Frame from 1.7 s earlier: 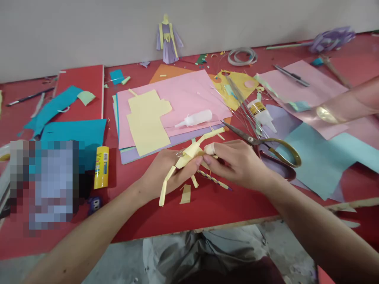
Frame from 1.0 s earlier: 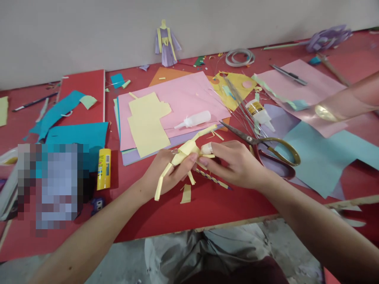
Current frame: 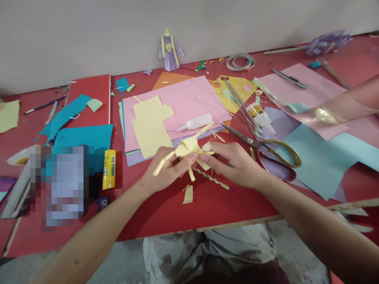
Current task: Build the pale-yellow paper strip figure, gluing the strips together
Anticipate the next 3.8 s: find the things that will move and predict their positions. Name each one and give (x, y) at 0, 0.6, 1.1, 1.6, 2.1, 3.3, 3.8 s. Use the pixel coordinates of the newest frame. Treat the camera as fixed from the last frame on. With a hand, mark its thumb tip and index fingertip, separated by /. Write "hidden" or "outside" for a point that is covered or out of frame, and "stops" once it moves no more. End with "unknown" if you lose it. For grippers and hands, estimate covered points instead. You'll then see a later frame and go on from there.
wide pale-yellow paper strip: (191, 145) (192, 143) (193, 144) (190, 141) (192, 142) (196, 145) (206, 142)
left hand: (195, 154)/(185, 171) (196, 154)/(191, 170) (197, 153)/(184, 173) (194, 151)/(191, 167) (196, 152)/(193, 171) (199, 157)/(185, 170) (200, 158)/(178, 168)
right hand: (200, 157)/(209, 163) (203, 156)/(213, 165) (200, 158)/(211, 164) (201, 157)/(214, 163) (201, 159)/(207, 163) (205, 152)/(203, 151) (214, 138)/(215, 146)

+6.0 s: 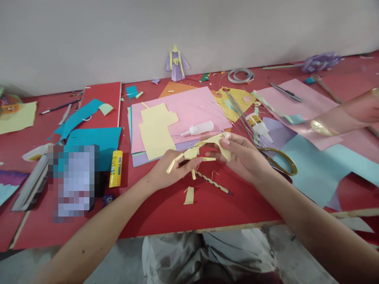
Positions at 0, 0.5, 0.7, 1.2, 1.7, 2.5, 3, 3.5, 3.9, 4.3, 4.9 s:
pale-yellow paper and wire figure: (191, 153) (188, 151) (185, 147) (185, 148) (188, 150) (191, 152) (193, 160) (192, 158) (190, 157) (189, 157) (183, 148)
wide pale-yellow paper strip: (220, 144) (236, 131) (235, 131) (236, 132) (229, 136) (218, 143) (208, 151) (210, 149) (217, 147) (230, 140) (219, 136)
left hand: (202, 160)/(186, 173) (200, 157)/(187, 172) (197, 154)/(188, 170) (198, 155)/(190, 168) (200, 156)/(186, 171) (200, 158)/(188, 171) (202, 165)/(190, 172) (201, 164)/(187, 173) (200, 162)/(189, 173) (200, 161)/(191, 173) (197, 153)/(194, 166)
right hand: (220, 140)/(221, 145) (236, 125)/(228, 130) (233, 127)/(224, 129) (237, 129)/(234, 133) (229, 133)/(230, 141) (215, 141)/(219, 146) (207, 147)/(206, 149) (208, 145)/(208, 149) (214, 140)/(214, 141) (226, 131)/(228, 139) (220, 132)/(218, 134)

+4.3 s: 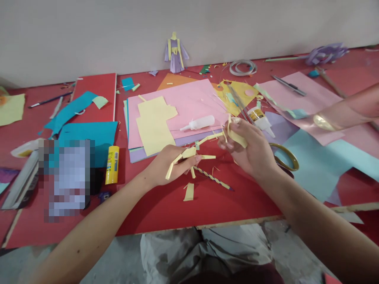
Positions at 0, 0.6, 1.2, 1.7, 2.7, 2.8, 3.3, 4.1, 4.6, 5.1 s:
pale-yellow paper and wire figure: (189, 152) (183, 143) (183, 143) (188, 149) (186, 147) (187, 147) (196, 156) (190, 148) (192, 147) (195, 142)
wide pale-yellow paper strip: (233, 134) (221, 130) (211, 125) stops
left hand: (201, 157)/(191, 169) (197, 148)/(194, 162) (197, 146)/(194, 162) (202, 152)/(186, 170) (198, 148)/(184, 162) (196, 148)/(185, 160) (194, 158)/(188, 158) (199, 152)/(187, 162) (201, 153)/(189, 163) (200, 151)/(185, 168)
right hand: (228, 125)/(231, 133) (222, 125)/(220, 128) (224, 126)/(215, 129) (209, 146)/(207, 151) (206, 150)/(212, 160) (211, 147)/(215, 150) (194, 164)/(203, 157) (202, 147)/(205, 152) (203, 146)/(209, 156) (206, 143)/(209, 152)

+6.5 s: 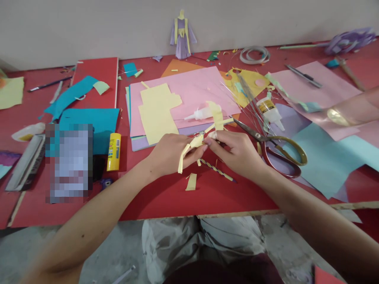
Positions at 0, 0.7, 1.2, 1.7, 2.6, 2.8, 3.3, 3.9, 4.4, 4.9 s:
pale-yellow paper and wire figure: (197, 141) (200, 144) (199, 145) (202, 147) (201, 149) (200, 148) (200, 147) (201, 147) (200, 149) (200, 151)
left hand: (205, 147)/(191, 155) (203, 148)/(194, 153) (202, 149)/(197, 152) (201, 151)/(196, 154) (208, 152)/(195, 159) (208, 152)/(197, 160) (209, 153)/(197, 161) (208, 153)/(196, 160) (208, 153)/(194, 162) (207, 155)/(193, 162)
right hand: (206, 140)/(213, 151) (207, 142)/(217, 153) (207, 144)/(218, 154) (208, 145)/(218, 156) (210, 141)/(228, 154) (210, 141)/(227, 154) (209, 143)/(217, 154) (208, 143)/(213, 153) (208, 143)/(222, 156) (208, 143)/(227, 156)

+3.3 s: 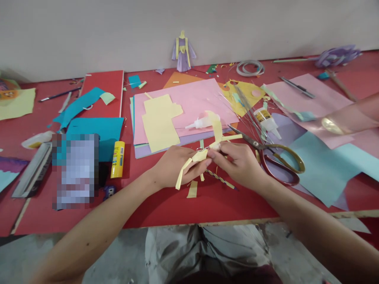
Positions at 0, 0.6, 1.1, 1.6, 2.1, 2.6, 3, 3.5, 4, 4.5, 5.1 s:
pale-yellow paper and wire figure: (200, 155) (201, 155) (201, 157) (200, 159) (201, 159) (201, 165) (202, 165) (202, 168) (204, 170) (205, 173) (207, 174)
left hand: (209, 161)/(197, 169) (208, 161)/(197, 168) (208, 162)/(195, 169) (207, 163)/(194, 170) (206, 162)/(194, 168) (205, 165)/(197, 167) (204, 165)/(197, 166) (205, 165)/(198, 165) (206, 166)/(197, 165) (201, 164)/(197, 165) (201, 163)/(199, 164)
right hand: (209, 152)/(217, 163) (208, 152)/(213, 162) (208, 152)/(221, 165) (208, 152)/(226, 164) (207, 152)/(222, 164) (207, 157)/(211, 166) (208, 156)/(213, 165) stops

